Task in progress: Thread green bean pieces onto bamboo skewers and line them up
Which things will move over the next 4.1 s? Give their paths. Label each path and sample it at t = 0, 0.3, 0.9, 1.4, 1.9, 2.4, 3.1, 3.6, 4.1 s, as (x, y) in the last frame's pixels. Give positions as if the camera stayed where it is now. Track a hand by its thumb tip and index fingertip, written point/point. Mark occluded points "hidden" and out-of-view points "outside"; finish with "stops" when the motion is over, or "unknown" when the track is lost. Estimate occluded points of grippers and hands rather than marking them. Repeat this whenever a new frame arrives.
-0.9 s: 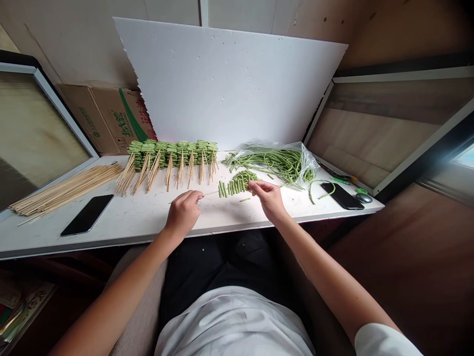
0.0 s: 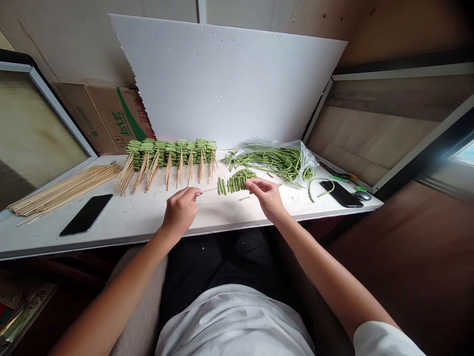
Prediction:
short green bean piece: (244, 198) (244, 198) (249, 195) (250, 184) stops
right hand: (248, 182)/(245, 183) (245, 199)/(243, 197) (250, 196)/(248, 197) (249, 183)/(249, 181) (252, 177)/(249, 180) (250, 178)/(249, 181) (250, 178)/(249, 181) (250, 179)/(249, 184) (249, 180)/(249, 187)

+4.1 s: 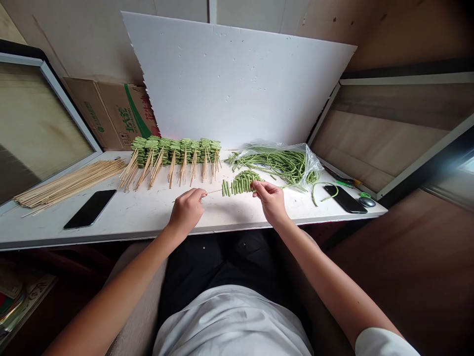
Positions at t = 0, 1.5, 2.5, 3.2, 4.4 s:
bamboo skewer threaded with green bean pieces: (231, 188) (208, 162) (184, 146) stops
left hand: (193, 200)/(206, 198) (189, 183)/(191, 184) (196, 153)/(192, 151) (196, 157)/(193, 155) (196, 166)/(192, 161)
right hand: (254, 181)/(253, 188) (273, 171)/(275, 168) (268, 188)/(265, 188) stops

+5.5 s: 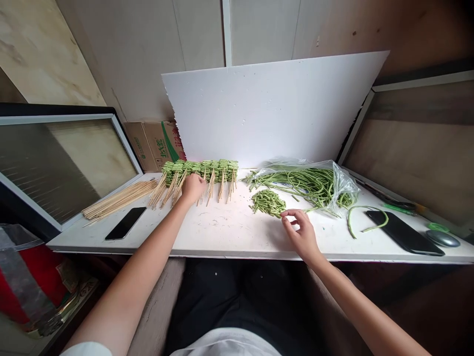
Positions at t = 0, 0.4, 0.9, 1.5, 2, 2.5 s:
left hand: (205, 186)/(204, 189) (212, 208)/(214, 209) (221, 206)/(217, 201) (219, 204)/(217, 198) (219, 202)/(216, 199) (220, 201)/(216, 195)

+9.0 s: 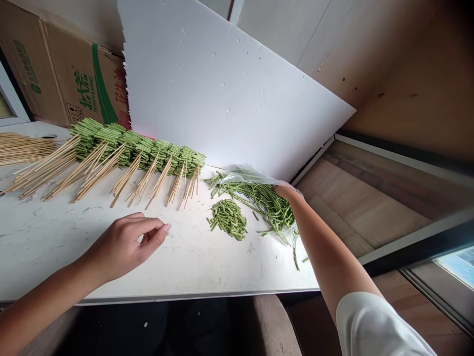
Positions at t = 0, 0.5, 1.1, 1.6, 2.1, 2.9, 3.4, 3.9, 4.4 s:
long green bean: (265, 184) (272, 174) (285, 124) (158, 223) (191, 221) (85, 291) (45, 313) (37, 313) (51, 313)
right hand: (272, 185)/(273, 188) (279, 175)/(278, 179) (299, 124)/(290, 135) (158, 248)/(165, 228) (228, 247)/(226, 232) (180, 287)/(182, 273) (204, 279)/(195, 281) (206, 274)/(192, 286) (185, 282)/(179, 286)

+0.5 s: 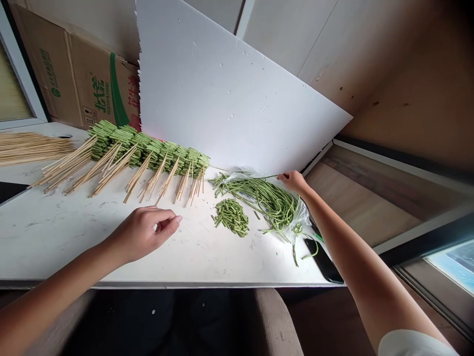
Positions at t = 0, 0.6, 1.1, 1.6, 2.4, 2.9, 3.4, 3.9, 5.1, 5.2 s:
long green bean: (273, 176) (285, 130) (179, 211) (203, 213) (121, 265) (93, 279) (87, 279) (93, 282) (115, 301) (116, 301)
right hand: (279, 177)/(278, 181) (298, 130)/(290, 139) (184, 228)/(185, 216) (237, 235)/(233, 224) (198, 264)/(198, 255) (217, 259)/(211, 259) (219, 256)/(209, 262) (200, 263)/(195, 266) (248, 219)/(243, 211) (250, 220)/(245, 209)

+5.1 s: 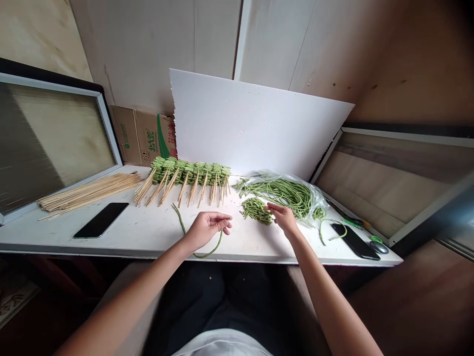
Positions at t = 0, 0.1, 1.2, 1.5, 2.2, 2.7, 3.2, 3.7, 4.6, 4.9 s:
long green bean: (194, 252) (195, 253) (188, 234) (192, 233) (194, 231) (194, 227) (190, 230) (188, 228) (191, 231) (193, 224)
left hand: (233, 221)/(232, 219) (233, 221)/(232, 217) (239, 227)/(236, 226) (237, 228)/(237, 228) (230, 234)/(233, 244) (225, 230)/(232, 240) (229, 224)/(232, 231) (230, 223)/(231, 228) (234, 230)/(233, 215) (229, 225)/(230, 225)
right hand: (270, 208)/(266, 204) (272, 208)/(266, 202) (240, 227)/(239, 224) (239, 227)/(239, 227) (237, 234)/(237, 239) (235, 231)/(236, 235) (234, 227)/(234, 229) (237, 222)/(237, 223) (232, 232)/(231, 229) (238, 225)/(238, 223)

